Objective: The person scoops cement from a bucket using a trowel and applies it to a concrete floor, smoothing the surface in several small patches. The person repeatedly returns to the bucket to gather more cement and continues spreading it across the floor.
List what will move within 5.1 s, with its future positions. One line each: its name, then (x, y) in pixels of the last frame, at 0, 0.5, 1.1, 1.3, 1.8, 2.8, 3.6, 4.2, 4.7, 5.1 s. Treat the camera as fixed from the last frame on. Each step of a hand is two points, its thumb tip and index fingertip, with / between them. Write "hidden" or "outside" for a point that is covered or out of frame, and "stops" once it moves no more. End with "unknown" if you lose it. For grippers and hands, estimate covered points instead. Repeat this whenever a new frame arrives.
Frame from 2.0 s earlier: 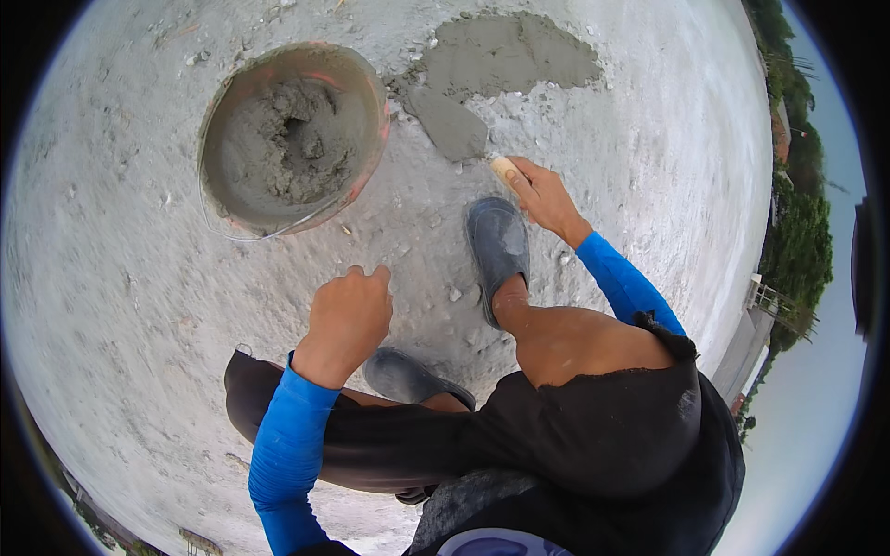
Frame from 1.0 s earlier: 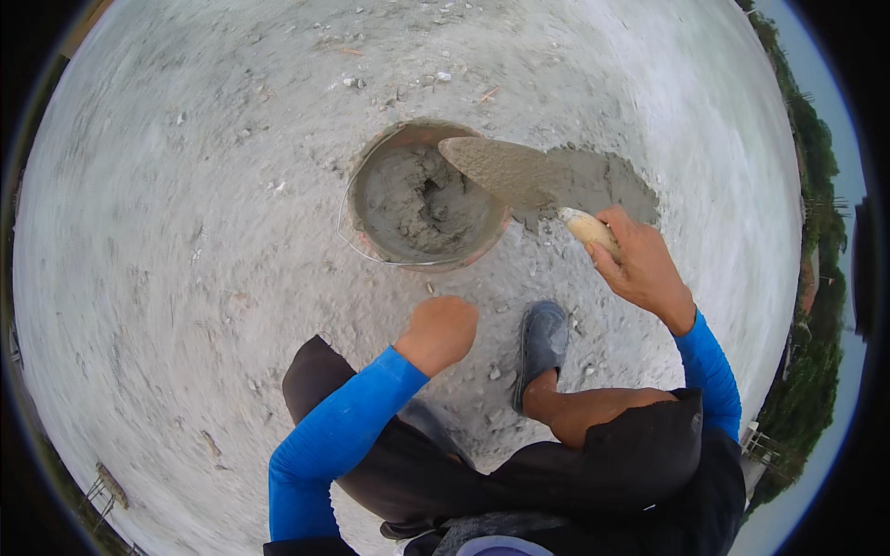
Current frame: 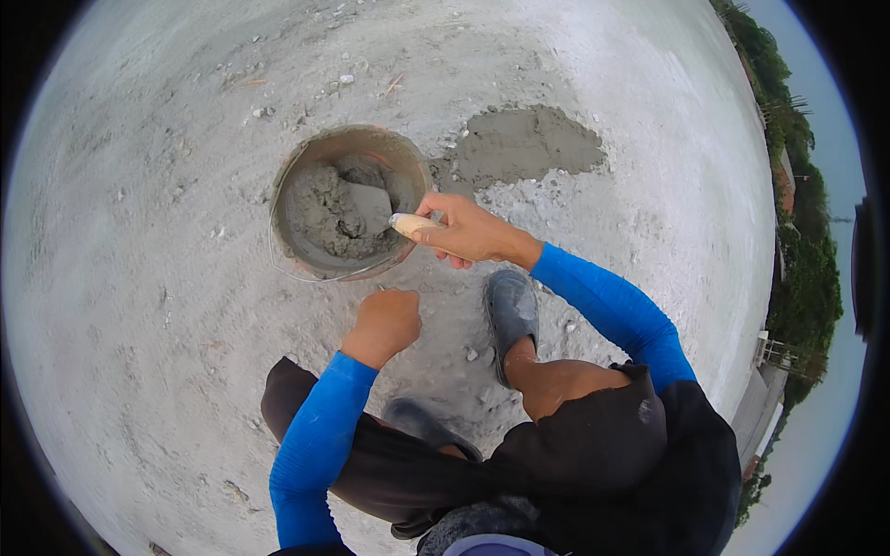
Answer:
steel trowel with wooden handle: (381, 215) (396, 217) (446, 183) (430, 120) (348, 61) (338, 112) (353, 89) (326, 104) (350, 114) (383, 100)
left hand: (415, 319)/(406, 312) (409, 318)/(407, 316) (413, 303)/(412, 299) (398, 302)/(399, 298) (372, 335)/(372, 334) (409, 291)/(410, 271) (408, 297)/(410, 275) (401, 307)/(403, 297) (410, 300)/(409, 289) (412, 306)/(411, 298)
right hand: (415, 234)/(421, 230) (449, 226)/(444, 224) (508, 194)/(497, 198) (495, 134)/(484, 143) (378, 86)/(386, 67) (368, 100)/(377, 115) (385, 93)/(386, 87) (352, 100)/(357, 112) (384, 105)/(384, 107) (424, 107)/(418, 101)

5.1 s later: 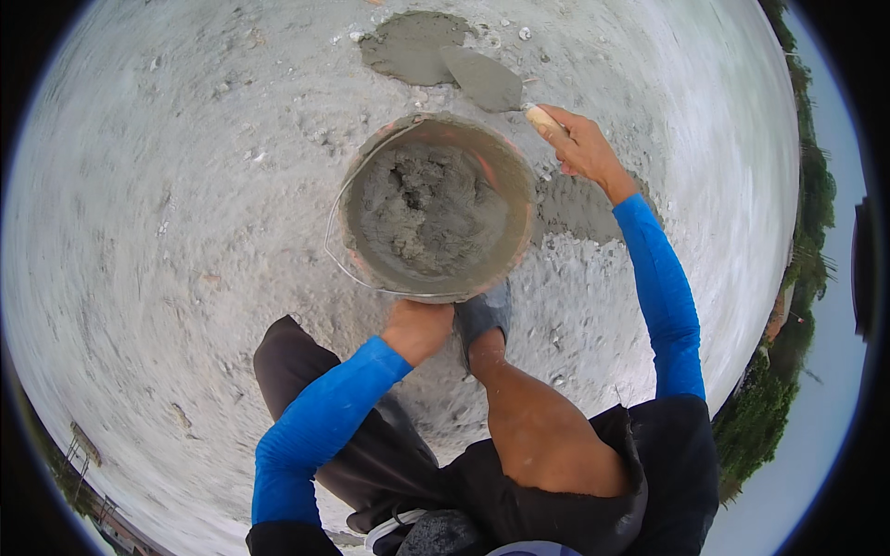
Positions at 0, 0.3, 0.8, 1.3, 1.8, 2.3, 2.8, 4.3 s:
steel trowel with wooden handle: (505, 95) (537, 78) (498, 79) (441, 104) (450, 72) (442, 68) (455, 55) (520, 91)
left hand: (437, 315)/(438, 305) (422, 318)/(422, 314) (418, 325)/(419, 321) (427, 314)/(428, 305) (427, 313)/(431, 300) (421, 317)/(422, 310) (422, 321)/(422, 319) (415, 330)/(414, 328)
right hand: (546, 130)/(537, 115) (556, 104)/(559, 94) (535, 94)/(529, 97) (496, 105)/(486, 104) (506, 87)/(501, 70) (495, 82)/(491, 63) (498, 79)/(499, 57) (541, 106)/(546, 120)

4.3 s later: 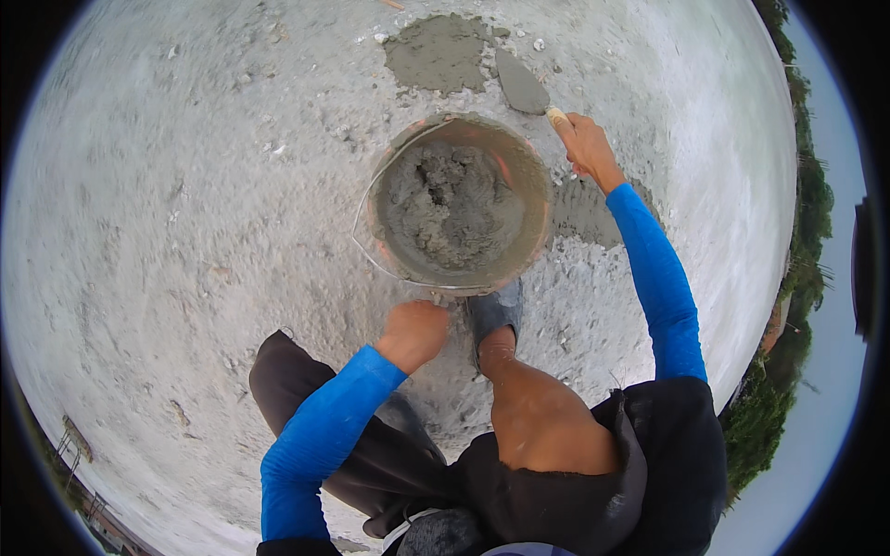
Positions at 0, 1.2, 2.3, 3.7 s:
steel trowel with wooden handle: (534, 99) (457, 59) (556, 101) (627, 231)
left hand: (428, 329)/(427, 326) (437, 326)/(436, 324) (433, 325)/(432, 323) (392, 293)/(376, 269)
right hand: (555, 114)/(558, 127) (485, 71)/(480, 77) (571, 122)/(577, 123) (633, 266)/(632, 265)

